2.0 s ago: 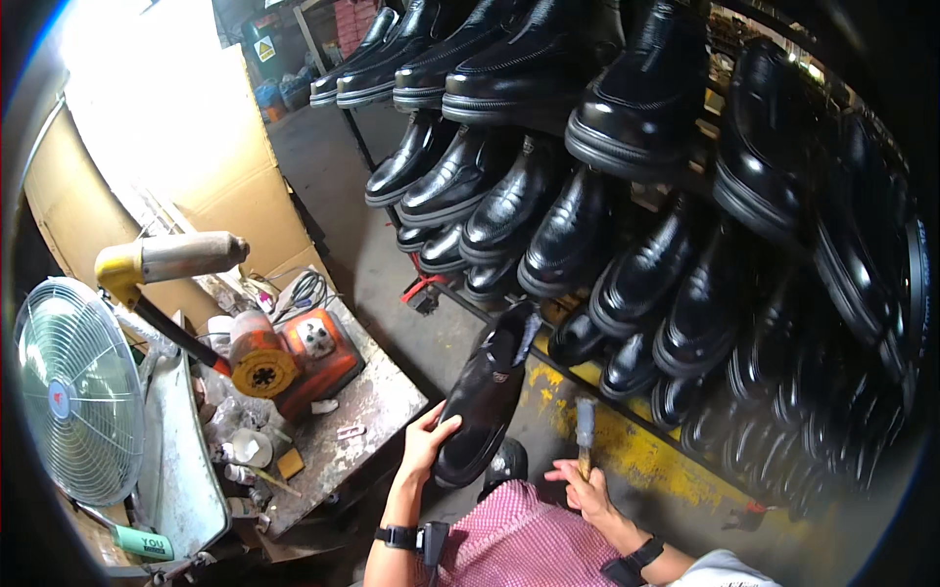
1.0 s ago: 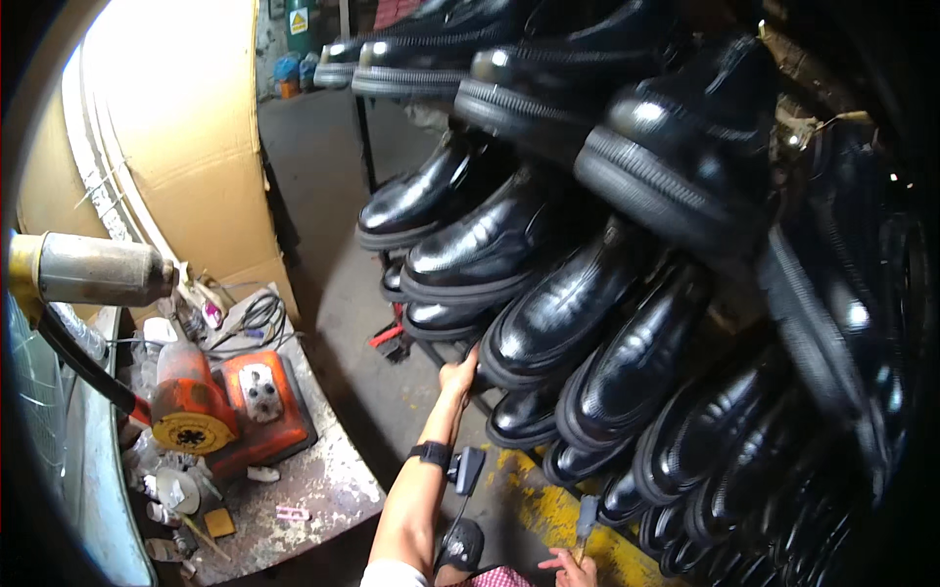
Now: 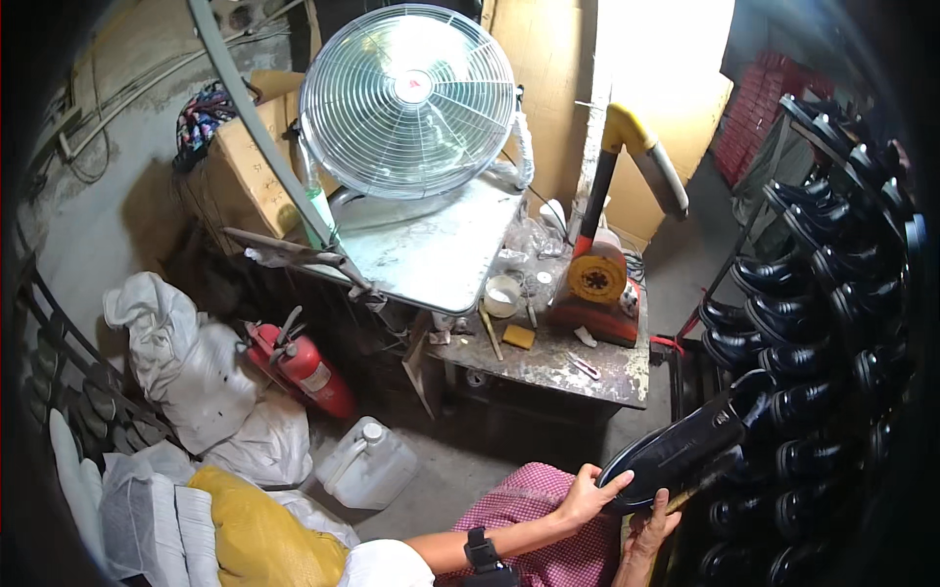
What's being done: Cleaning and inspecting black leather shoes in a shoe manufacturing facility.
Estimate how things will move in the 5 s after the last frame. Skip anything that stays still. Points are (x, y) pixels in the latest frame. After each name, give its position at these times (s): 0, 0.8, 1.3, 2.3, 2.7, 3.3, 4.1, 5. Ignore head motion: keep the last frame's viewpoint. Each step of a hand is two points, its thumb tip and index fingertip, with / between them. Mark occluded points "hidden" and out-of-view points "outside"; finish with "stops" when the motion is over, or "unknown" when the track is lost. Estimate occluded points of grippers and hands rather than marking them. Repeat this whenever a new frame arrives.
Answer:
wooden-handled tool with grey wrapped tip: (705, 481) (684, 492) hidden (726, 449) (795, 440) (706, 514) (713, 477) (728, 285)
black leather shoe: (684, 448) (625, 450) (697, 485) (702, 456) (678, 478) (692, 444) (708, 394) (692, 274)
left hand: (627, 472)/(608, 475) (628, 466)/(619, 455) (663, 472)/(678, 486) (643, 470)/(639, 466) (632, 487)/(635, 470) (645, 447)/(653, 451) (631, 495)/(635, 484) (631, 505)/(637, 497)
right hand: (665, 490)/(672, 483) (645, 514)/(666, 489) unknown

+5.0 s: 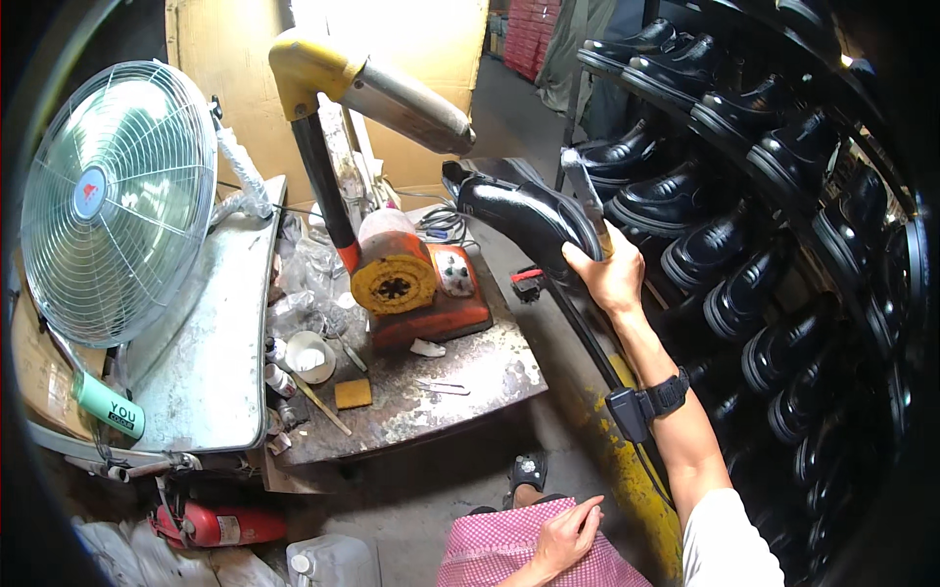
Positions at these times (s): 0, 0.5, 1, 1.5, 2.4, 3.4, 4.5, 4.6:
wooden-handled tool with grey wrapped tip: (586, 201) (569, 168) (548, 172) (745, 427) (696, 486) (672, 464) (656, 450) (658, 451)
black leather shoe: (524, 217) (511, 195) (529, 189) (636, 407) (657, 511) (648, 377) (635, 294) (646, 301)
left hand: (596, 511)/(598, 499) (589, 512)/(593, 502) (578, 504)/(582, 494) (530, 451)/(541, 447) (633, 450)/(636, 437) (584, 432)/(545, 384) (621, 299)/(602, 273) (622, 297)/(596, 270)
right hand: (570, 246)/(588, 225) (555, 214)/(575, 201) (570, 238)/(601, 202) (690, 468)/(689, 436) (676, 532)/(672, 494) (648, 487)/(636, 481) (638, 470)/(630, 470) (638, 470)/(632, 469)

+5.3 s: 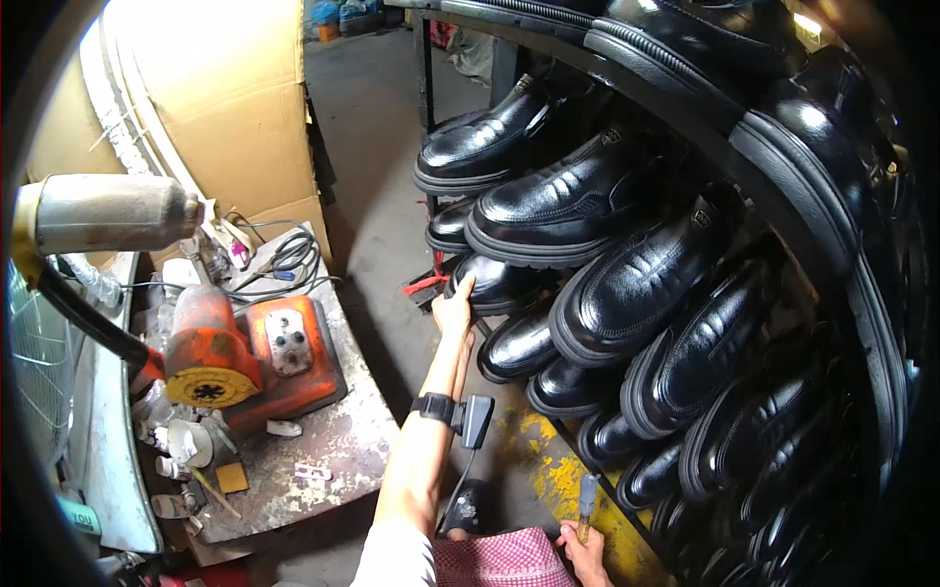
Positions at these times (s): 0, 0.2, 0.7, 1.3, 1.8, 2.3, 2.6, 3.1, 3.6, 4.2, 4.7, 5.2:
wooden-handled tool with grey wrapped tip: (586, 508) (585, 509) (548, 515) outside outside outside outside outside outside (643, 577) (644, 569) (564, 586)
black leather shoe: (499, 283) (462, 314) (444, 562) outside outside outside outside outside outside outside outside outside
left hand: (472, 277)/(461, 279) (418, 333)/(421, 336) (390, 577)/(402, 564) outside outside outside outside outside outside (403, 563)/(435, 548) outside/(455, 565) outside/(443, 586)
right hand: (564, 528)/(563, 523) (563, 532)/(560, 527) (498, 562)/(500, 535) outside outside outside/(586, 586) outside outside outside outside/(589, 586) outside/(614, 578) outside

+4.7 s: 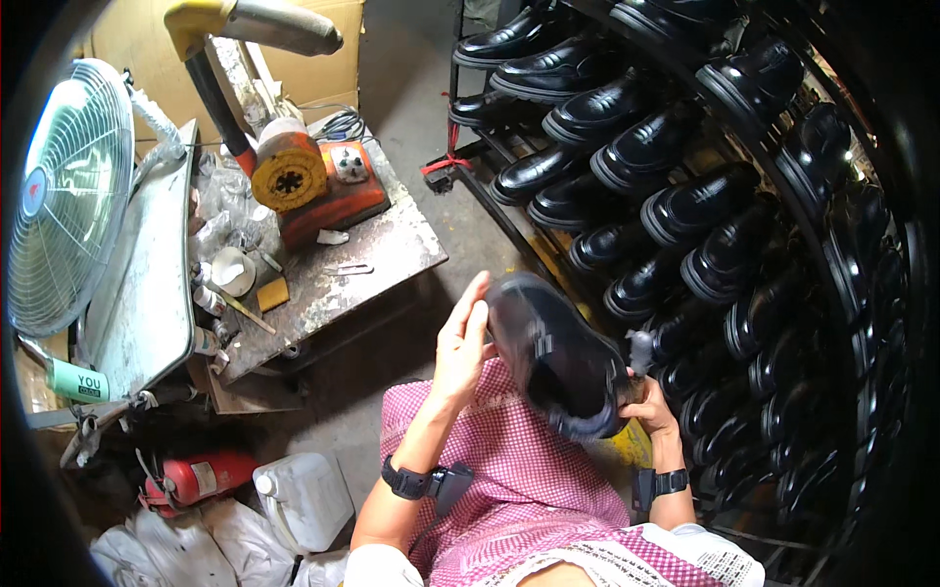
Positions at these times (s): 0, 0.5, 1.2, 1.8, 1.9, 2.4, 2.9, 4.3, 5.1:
wooden-handled tool with grey wrapped tip: (639, 360) (572, 353) (575, 317) hidden hidden hidden (668, 361) (519, 164) (512, 309)
black leather shoe: (558, 357) (487, 314) (499, 292) (583, 346) (579, 329) (565, 298) (581, 323) (501, 135) (501, 135)
black leather shoe: (485, 110) (485, 110) (485, 110) (485, 110) (468, 107) (458, 107) (456, 141) (411, 330) (447, 309)
left hand: (491, 307)/(487, 281) (498, 374)/(470, 345) (459, 318)/(453, 308) (462, 132)/(463, 144) (463, 120)/(446, 143) (445, 116)/(452, 131) (416, 204)/(411, 209) (327, 449)/(357, 462) (434, 405)/(422, 386)
right hand: (618, 414)/(614, 373) (548, 399)/(542, 374) (531, 359)/(529, 339) (643, 376)/(622, 362) (643, 347)/(623, 334) (638, 297)/(621, 283) (630, 357)/(616, 328) (494, 174)/(499, 176) (480, 354)/(491, 338)

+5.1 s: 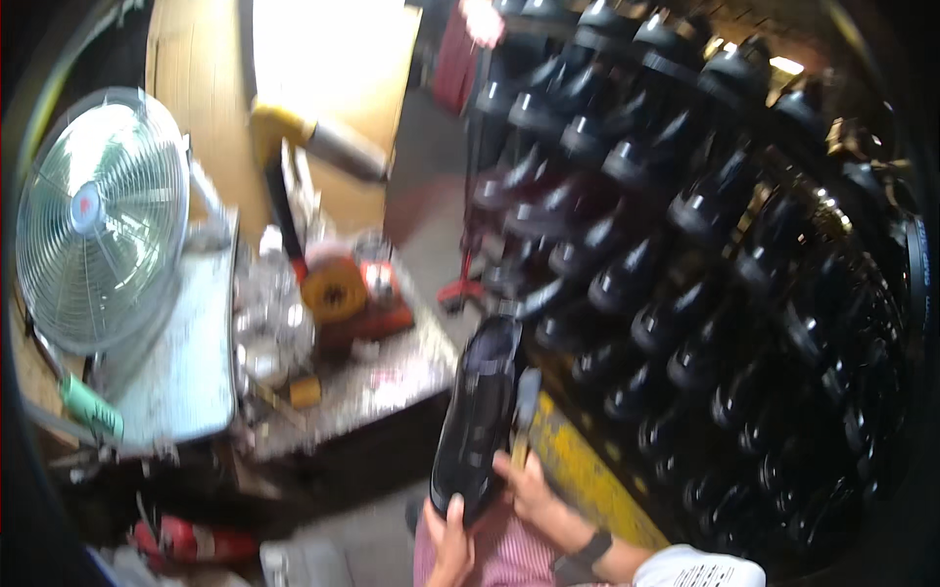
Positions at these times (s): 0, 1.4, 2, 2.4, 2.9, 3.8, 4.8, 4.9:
wooden-handled tool with grey wrapped tip: (524, 417) (565, 445) (587, 429) (552, 432) (501, 403) (575, 404) (483, 199) (477, 190)
black leather shoe: (476, 415) (486, 458) (509, 441) (473, 439) (469, 434) (490, 404) (415, 251) (409, 242)
left hand: (457, 499)/(444, 485) (453, 450)/(452, 472) (421, 450)/(411, 430) (475, 477)/(450, 448) (472, 477)/(427, 432) (489, 414)/(476, 401) (479, 455)/(479, 443) (474, 454)/(477, 442)
right hand: (498, 454)/(506, 442) (522, 497)/(525, 463) (541, 478)/(547, 445) (520, 477)/(522, 441) (493, 458)/(507, 465) (531, 448)/(542, 418) (453, 248)/(463, 236) (449, 240)/(459, 228)

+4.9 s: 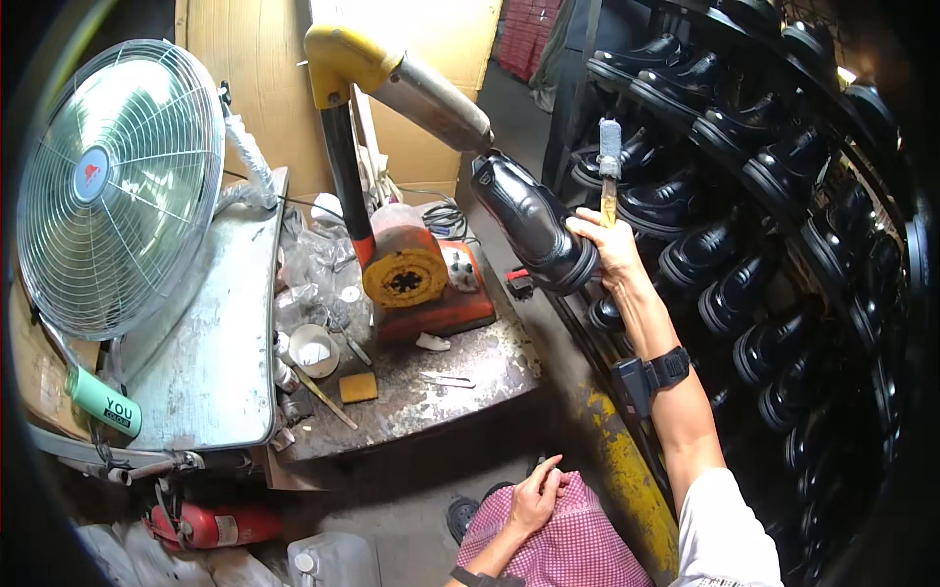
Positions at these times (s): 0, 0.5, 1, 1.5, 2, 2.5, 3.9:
wooden-handled tool with grey wrapped tip: (608, 170) (616, 190) (694, 426) (708, 450) (723, 475) (725, 474) hidden
black leather shoe: (532, 223) (534, 232) (611, 429) (623, 493) (608, 478) (627, 462) (582, 387)
left hand: (555, 472)/(558, 457) (544, 471)/(548, 457) (522, 421)/(539, 418) (551, 441)/(568, 428) (543, 454)/(553, 443) (597, 505)/(578, 479) (588, 397)/(557, 403)
right hand: (571, 225)/(577, 211) (577, 237)/(576, 231) (668, 467)/(652, 464) unknown

